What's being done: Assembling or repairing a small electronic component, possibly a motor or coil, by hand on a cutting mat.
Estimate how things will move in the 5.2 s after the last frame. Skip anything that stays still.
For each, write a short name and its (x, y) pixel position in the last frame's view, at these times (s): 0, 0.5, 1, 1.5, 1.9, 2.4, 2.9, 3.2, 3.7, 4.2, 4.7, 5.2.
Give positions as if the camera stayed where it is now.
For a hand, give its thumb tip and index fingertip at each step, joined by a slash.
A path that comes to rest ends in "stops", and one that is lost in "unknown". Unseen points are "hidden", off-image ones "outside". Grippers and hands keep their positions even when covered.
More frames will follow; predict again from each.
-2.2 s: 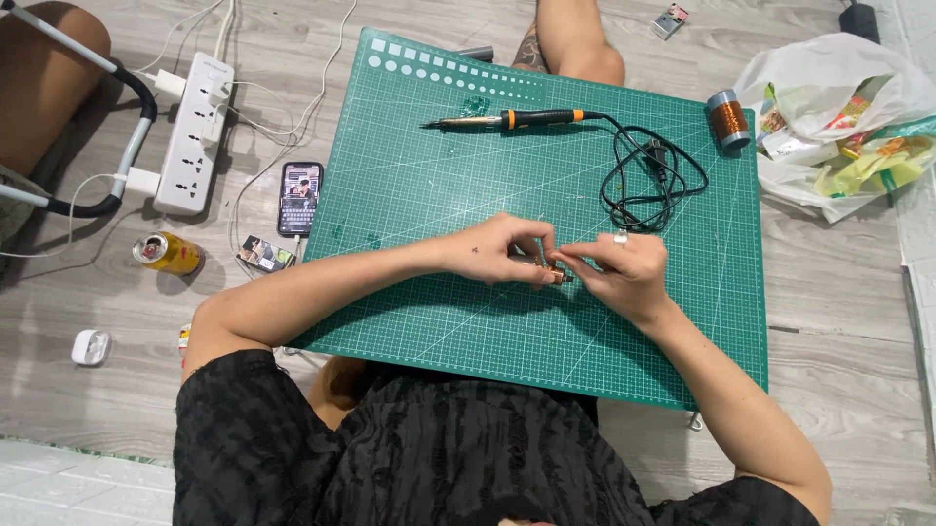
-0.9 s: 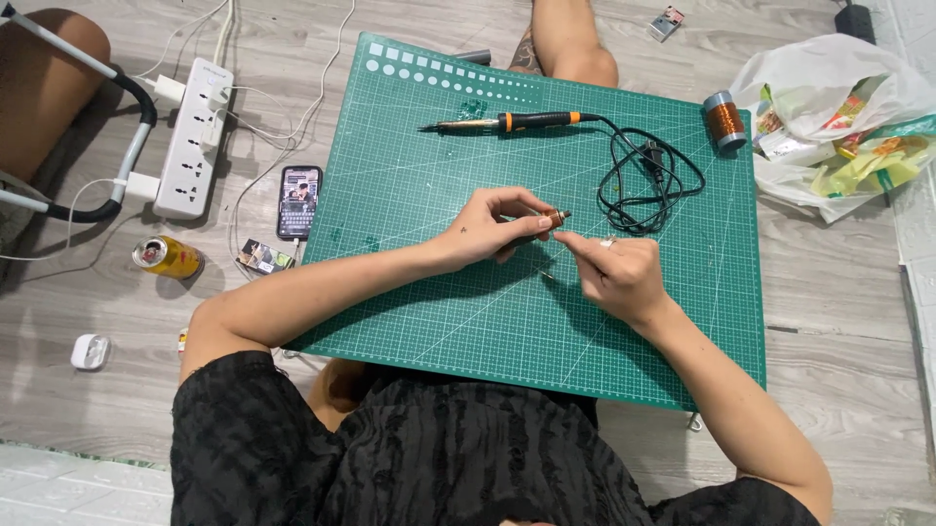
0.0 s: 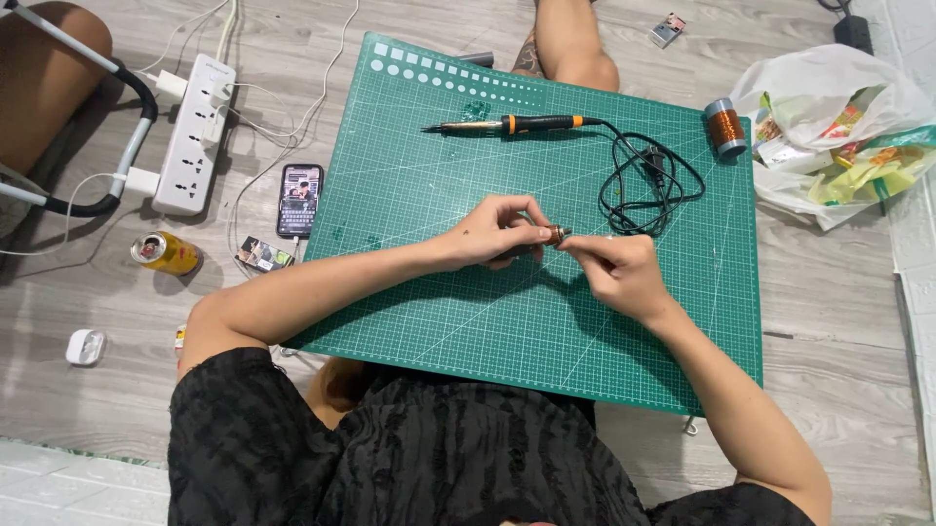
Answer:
small motor armature with copper windings: (547, 234) (547, 255) (539, 272) (540, 243) (544, 227) (546, 239) (545, 266) (542, 266) (542, 257) stops
left hand: (545, 230)/(547, 230) (548, 258)/(545, 250) (544, 278)/(546, 262) (551, 248)/(549, 241) (545, 228)/(547, 225) (549, 241)/(552, 237) (553, 272)/(550, 264) (554, 280)/(554, 267) (556, 266)/(551, 254) (552, 264)/(552, 253) (553, 261)/(552, 248) (550, 261)/(549, 242)

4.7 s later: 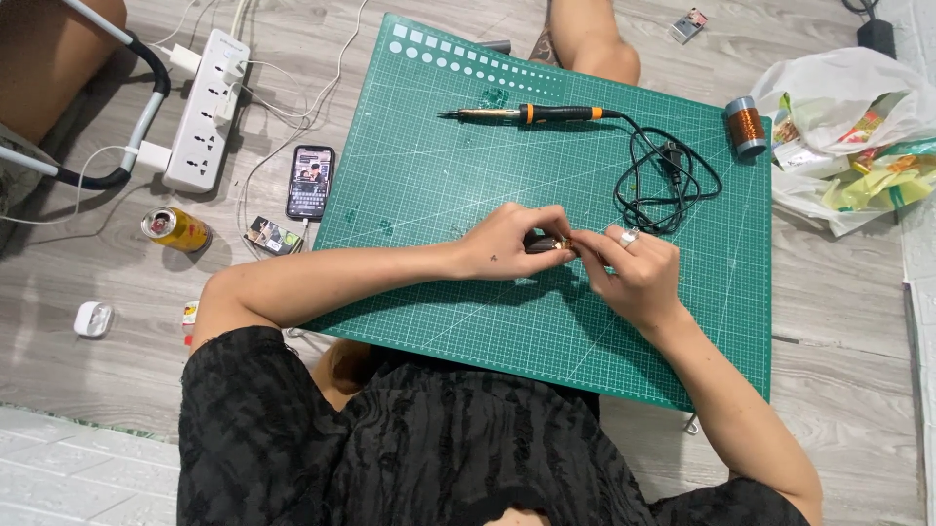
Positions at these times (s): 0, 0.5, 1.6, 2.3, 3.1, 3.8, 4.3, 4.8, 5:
small motor armature with copper windings: (556, 244) (557, 245) (561, 222) (562, 232) (556, 245) (567, 224) (567, 218) (559, 225) (561, 226)
left hand: (569, 256)/(568, 241) (565, 255)/(565, 235) (563, 222)/(566, 215) (570, 243)/(572, 227) (570, 259)/(569, 244) (574, 230)/(573, 217) (573, 224)/(575, 209) (570, 245)/(573, 211) (570, 242)/(572, 213)
right hand: (578, 232)/(579, 238) (580, 241)/(577, 242) (582, 241)/(576, 237) (589, 236)/(581, 230) (585, 242)/(589, 245) (598, 229)/(585, 232) (595, 233)/(585, 233) stops

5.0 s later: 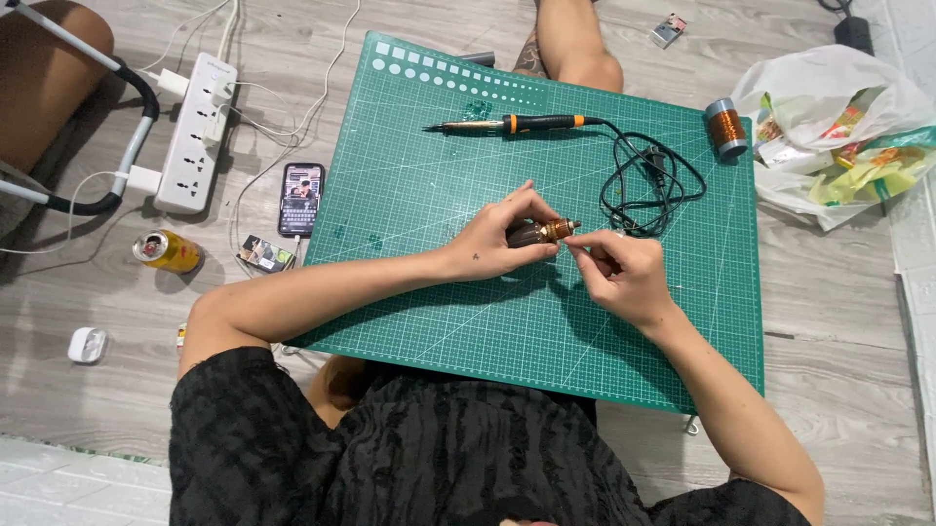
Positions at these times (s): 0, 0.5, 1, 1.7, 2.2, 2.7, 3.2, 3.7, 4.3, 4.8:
small motor armature with copper windings: (546, 232) (545, 236) (546, 254) (546, 265) (543, 254) (544, 232) (543, 230) (541, 230) (543, 254) (543, 263)
left hand: (555, 248)/(555, 220) (554, 253)/(553, 225) (558, 272)/(557, 247) (556, 278)/(558, 241) (553, 267)/(553, 245) (557, 247)/(555, 225) (553, 243)/(552, 222) (556, 246)/(555, 224) (558, 266)/(556, 249) (558, 278)/(557, 257)
right hand: (579, 245)/(569, 245) (576, 252)/(569, 249) (576, 244)/(570, 240) (573, 245)/(578, 254) (573, 249)/(575, 252) (573, 242)/(567, 244) (570, 251)/(568, 253) (572, 255)/(569, 253) (570, 267)/(570, 257) (571, 269)/(571, 264)

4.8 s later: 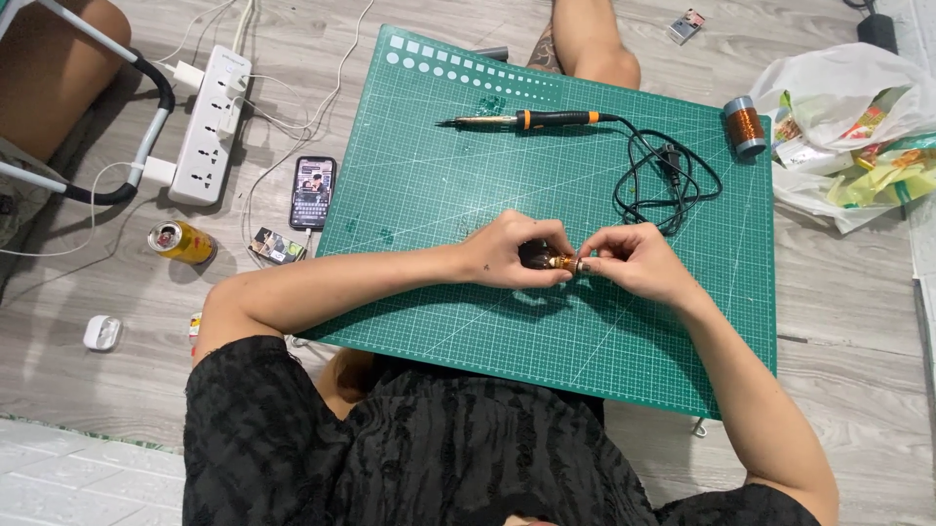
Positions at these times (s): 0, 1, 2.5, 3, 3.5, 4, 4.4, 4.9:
small motor armature with copper windings: (554, 262) (555, 269) (551, 234) (549, 231) (548, 223) (548, 224) (551, 225) (557, 240)
left hand: (569, 276)/(568, 256) (568, 286)/(569, 266) (568, 249)/(564, 227) (564, 235)/(566, 224) (565, 228)/(563, 216) (563, 225)/(561, 216) (552, 223)/(565, 213) (566, 239)/(569, 233)
right hand: (582, 268)/(582, 263) (582, 256)/(585, 254) (577, 245)/(578, 247) (582, 241)/(575, 247) (586, 243)/(575, 242) (586, 242)/(576, 244) (585, 239)/(578, 240) (581, 249)/(575, 249)

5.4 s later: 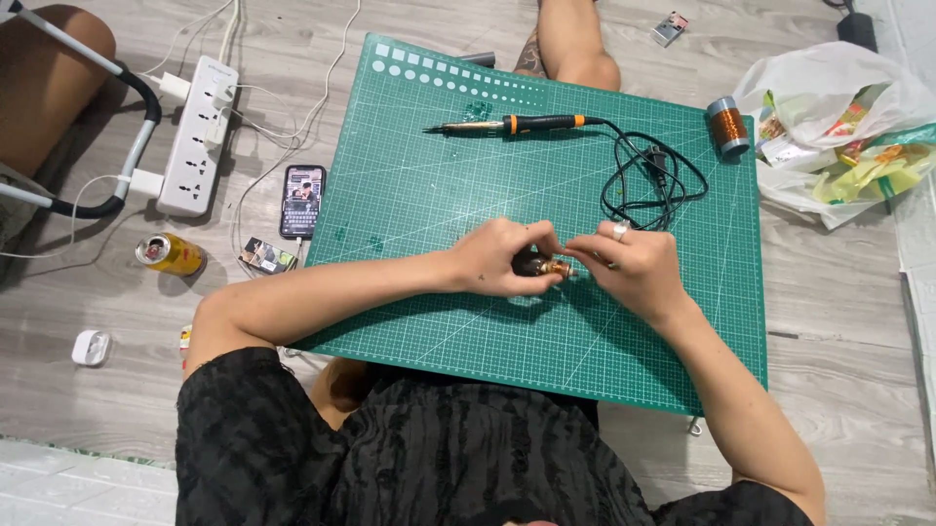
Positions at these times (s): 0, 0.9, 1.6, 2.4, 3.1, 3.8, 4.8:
small motor armature with copper windings: (544, 267) (540, 231) (545, 244) (544, 263) (542, 233) stops
left hand: (558, 281)/(555, 252) (555, 237)/(556, 227) (564, 251)/(558, 237) (559, 276)/(555, 250) (558, 243)/(557, 222) (554, 238)/(554, 219) (558, 242)/(559, 226)

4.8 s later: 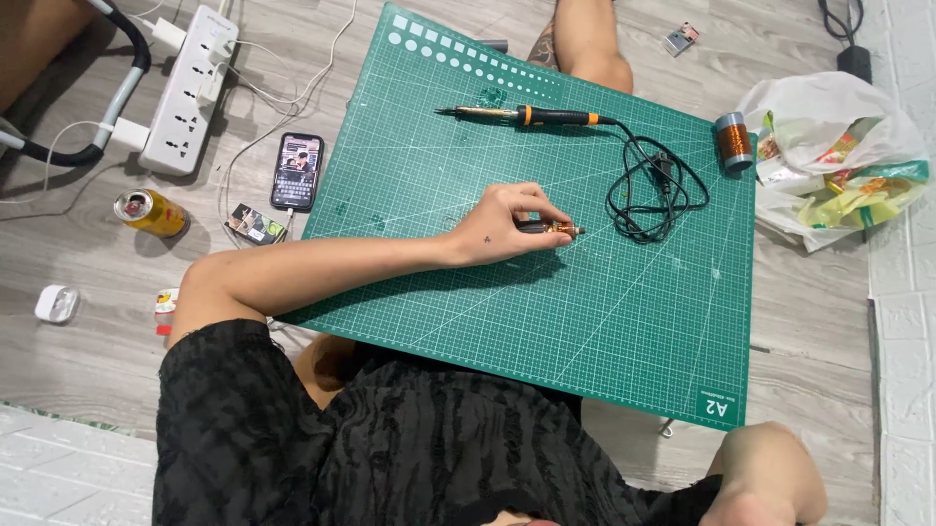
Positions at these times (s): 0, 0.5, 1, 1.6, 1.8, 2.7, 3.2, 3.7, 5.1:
small motor armature with copper windings: (550, 226) (551, 226) (548, 220) (546, 202) (550, 207) (550, 256) (549, 249) (550, 226) (550, 222)
left hand: (566, 238)/(567, 222) (567, 238)/(567, 221) (566, 230)/(567, 213) (563, 207)/(563, 192) (566, 210)/(567, 197) (564, 270)/(562, 243) (563, 262)/(560, 244) (565, 236)/(566, 224) (565, 229)/(570, 214)

